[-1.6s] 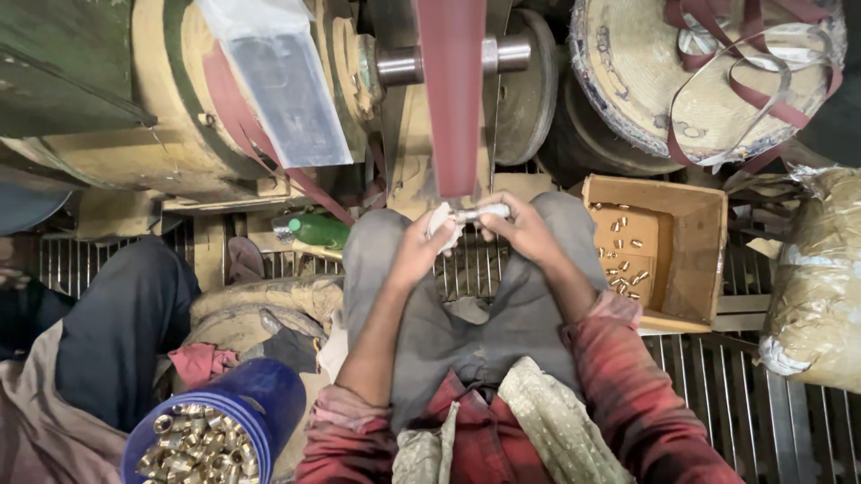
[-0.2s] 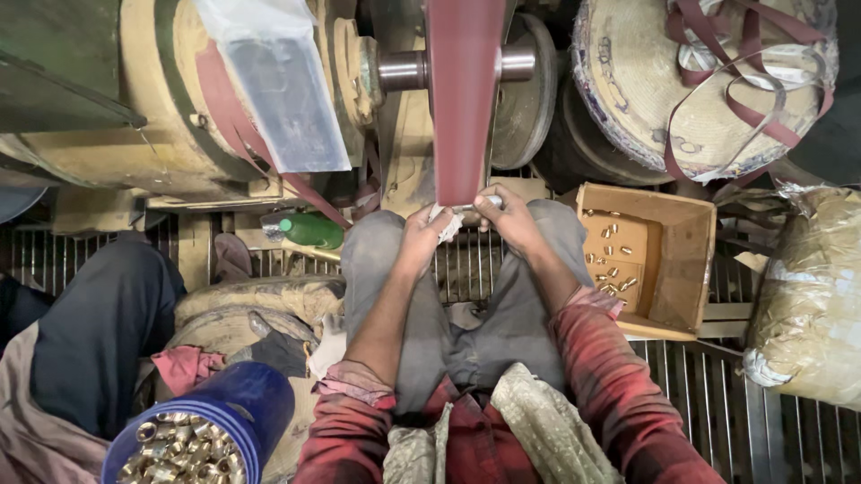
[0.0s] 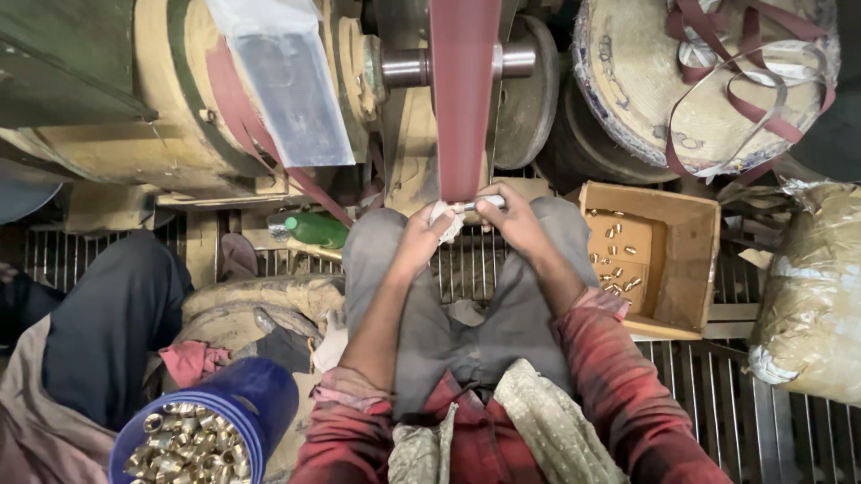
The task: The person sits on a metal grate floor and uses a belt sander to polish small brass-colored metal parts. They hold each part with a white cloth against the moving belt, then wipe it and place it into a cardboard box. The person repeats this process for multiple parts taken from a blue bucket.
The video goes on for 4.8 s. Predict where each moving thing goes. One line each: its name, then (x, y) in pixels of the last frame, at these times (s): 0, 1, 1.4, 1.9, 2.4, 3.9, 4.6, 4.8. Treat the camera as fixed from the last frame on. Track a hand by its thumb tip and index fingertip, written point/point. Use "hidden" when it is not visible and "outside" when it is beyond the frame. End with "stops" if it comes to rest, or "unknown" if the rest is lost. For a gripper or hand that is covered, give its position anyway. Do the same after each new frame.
white cloth: (447, 221) (449, 227) (448, 223) (449, 227) (450, 228) (450, 224) (452, 245) (387, 267)
metal holder rod: (487, 202) (492, 207) (477, 206) (489, 207) (493, 207) (489, 204) (487, 243) (581, 211)
small brass part: (459, 207) (462, 214) (458, 209) (461, 211) (463, 215) (462, 209) (477, 238) (578, 204)
left hand: (453, 210)/(461, 205) (453, 213)/(460, 210) (452, 209)/(460, 207) (452, 217)/(460, 213) (454, 211)/(462, 207) (453, 208)/(462, 206) (457, 243)/(459, 225) (393, 269)/(389, 249)
right hand: (475, 201)/(474, 199) (479, 200)/(476, 203) (481, 180)/(477, 203) (482, 211)/(485, 201) (480, 200)/(478, 203) (478, 200)/(476, 198) (478, 245)/(477, 235) (564, 213)/(567, 210)

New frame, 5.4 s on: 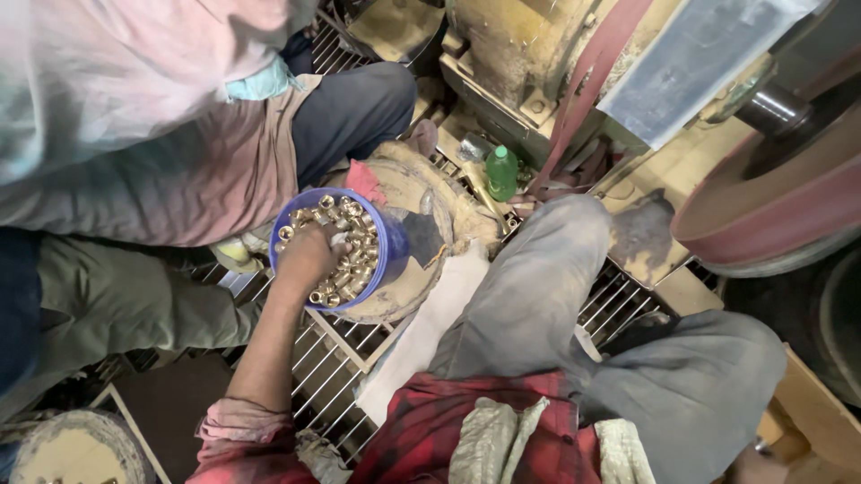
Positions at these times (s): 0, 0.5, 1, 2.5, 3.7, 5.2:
white cloth: (338, 242) (362, 234) (346, 221) (546, 241) (634, 272) (636, 274)
metal holder rod: hidden hidden (812, 411) (685, 349) (696, 286) (692, 290)
small brass part: hidden hidden hidden (668, 315) (662, 269) (659, 268)
left hand: (350, 244)/(342, 227) (363, 249)/(367, 223) (358, 230)/(348, 206) (544, 256)/(557, 227) (650, 260)/(655, 267) (651, 267)/(654, 271)
right hand: (763, 410)/(750, 414) (786, 386)/(787, 390) (788, 409)/(800, 408) (670, 347)/(676, 329) (685, 278)/(686, 268) (685, 288)/(692, 276)

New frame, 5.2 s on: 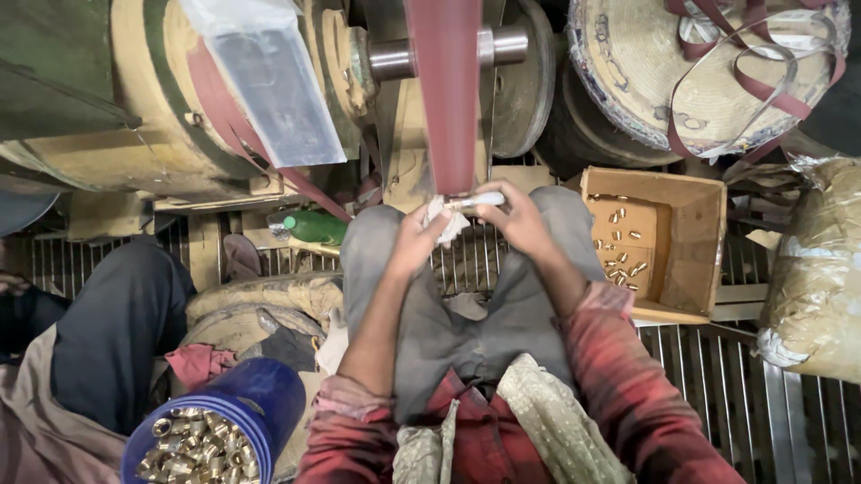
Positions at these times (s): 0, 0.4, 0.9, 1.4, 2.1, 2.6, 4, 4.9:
white cloth: (447, 221) (452, 220) (454, 223) (449, 222) (455, 219) (451, 220) (448, 220) (454, 239)
metal holder rod: (483, 200) (486, 198) (494, 198) (479, 205) (489, 193) (487, 198) (487, 200) (496, 237)
small brass part: (453, 204) (457, 204) (463, 207) (456, 207) (462, 200) (456, 201) (459, 203) (484, 229)
left hand: (449, 209)/(456, 207) (451, 206)/(460, 207) (453, 205)/(462, 207) (448, 206)/(457, 206) (452, 200)/(461, 204) (450, 211)/(458, 207) (449, 208)/(458, 207) (454, 234)/(460, 228)
right hand: (477, 205)/(475, 191) (479, 203)/(479, 193) (481, 189)/(479, 198) (480, 189)/(478, 200) (475, 188)/(473, 190) (480, 205)/(479, 193) (481, 204)/(482, 193) (482, 238)/(481, 226)

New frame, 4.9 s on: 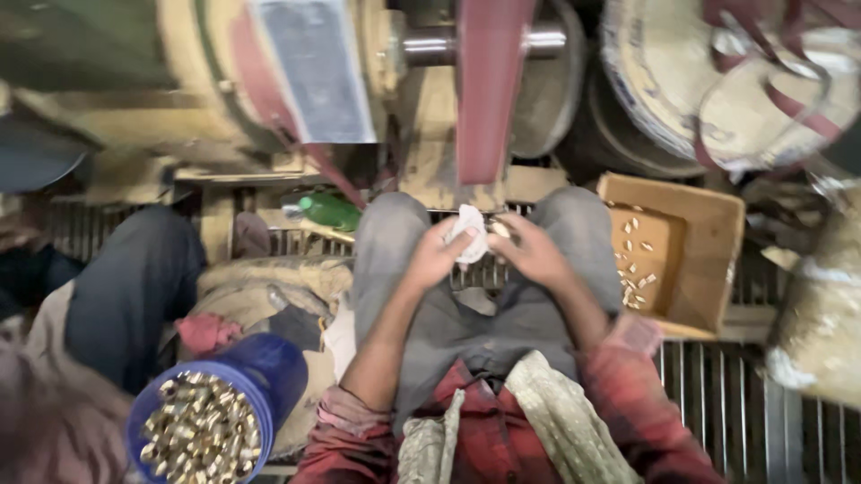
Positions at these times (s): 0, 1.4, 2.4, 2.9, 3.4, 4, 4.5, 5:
white cloth: (468, 234) (223, 381) (379, 284) (437, 271) (462, 286) (454, 257) stops
metal holder rod: (510, 235) (655, 229) (442, 282) (477, 266) (487, 294) (492, 267) (505, 262) (509, 264)
small brass part: hidden hidden (419, 288) (456, 260) (473, 256) (494, 252) (502, 247) (508, 251)
left hand: (469, 229)/(475, 224) (235, 386)/(214, 390) (384, 283)/(382, 259) (446, 258)/(453, 253) (475, 293)/(478, 279) (429, 240)/(453, 220) (462, 265)/(454, 244) (445, 271)/(439, 249)
right hand: (496, 235)/(496, 223) (658, 216)/(656, 217) (423, 294)/(422, 281) (456, 282)/(458, 246) (467, 315)/(456, 274) (471, 264)/(472, 234) (481, 254)/(480, 232) (482, 262)/(482, 243)

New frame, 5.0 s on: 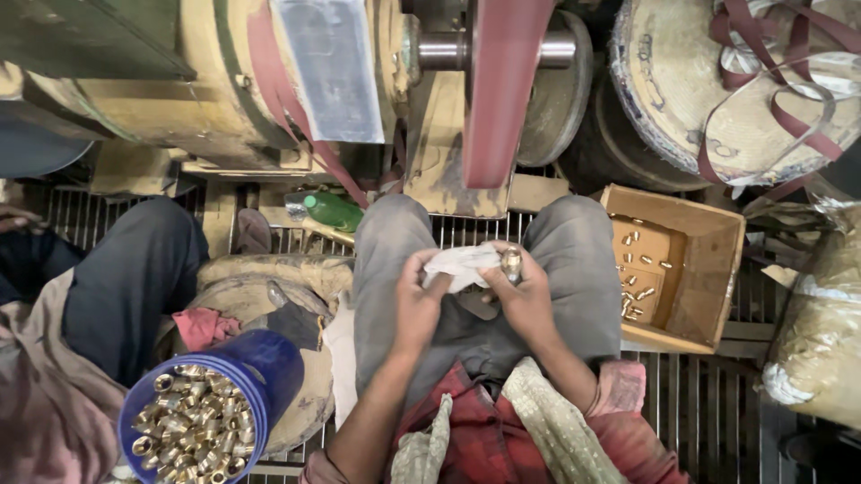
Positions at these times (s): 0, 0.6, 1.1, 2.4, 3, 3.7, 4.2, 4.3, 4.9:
white cloth: (461, 265) (454, 275) (481, 262) (478, 269) (444, 269) (359, 260) (406, 249) (451, 259) (456, 243)
metal holder rod: (511, 273) (508, 284) (520, 271) (500, 281) (509, 267) (532, 270) (528, 270) (517, 267) (503, 235)
small brass part: (511, 259) (507, 272) (523, 258) (497, 263) (512, 253) (519, 249) (501, 256) (487, 259) (476, 233)
left hand: (447, 277)/(443, 255) (424, 280)/(438, 257) (455, 268)/(445, 242) (494, 270)/(490, 246) (448, 254)/(435, 223) (370, 270)/(352, 244) (414, 248)/(413, 231) (457, 261)/(458, 235) (466, 236)/(466, 222)
right hand: (485, 269)/(486, 251) (483, 283)/(486, 242) (496, 264)/(498, 247) (488, 275)/(487, 262) (495, 253)/(494, 249) (516, 267)/(520, 245) (508, 275)/(513, 249) (502, 278)/(504, 251) (497, 238)/(497, 231)

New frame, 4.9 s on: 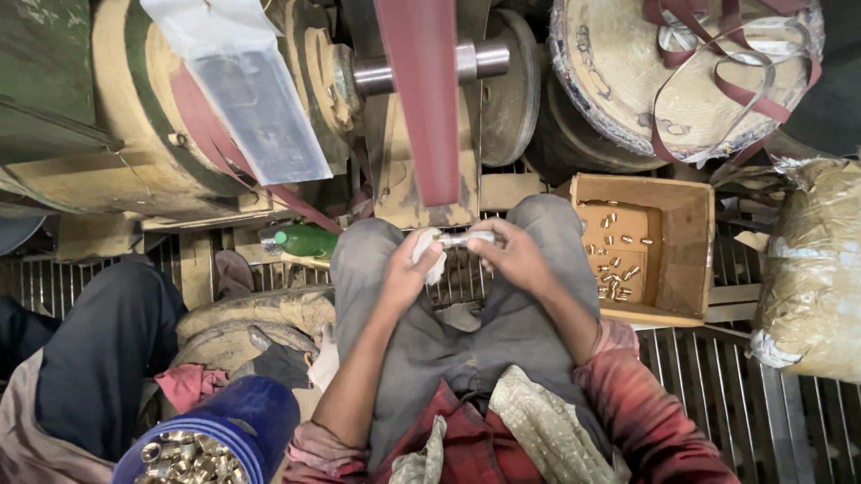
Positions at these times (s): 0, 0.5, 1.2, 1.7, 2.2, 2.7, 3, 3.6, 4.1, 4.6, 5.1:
white cloth: (429, 254) (438, 234) (402, 228) (406, 239) (410, 250) (413, 262) (413, 267) (437, 277) (476, 287) (438, 296) (437, 265)
metal holder rod: (475, 238) (477, 205) (464, 207) (466, 233) (457, 256) (491, 287) (490, 287) (499, 289) (531, 308) (468, 305) (452, 299)
small brass part: (448, 241) (450, 213) (427, 210) (432, 226) (439, 242) (445, 260) (445, 263) (460, 265) (502, 282) (449, 278) (438, 276)
left hand: (438, 245)/(436, 231) (439, 218)/(447, 220) (411, 205)/(415, 201) (436, 209)/(441, 207) unknown
right hand: (469, 243)/(469, 236) (471, 206)/(470, 202) (443, 199)/(443, 192) (448, 232)/(448, 215) (448, 258)/(447, 240) (481, 295)/(484, 274) (479, 295)/(480, 276) (494, 294)/(490, 277) (524, 307)/(533, 274) (615, 307)/(615, 308) (609, 301)/(601, 305)

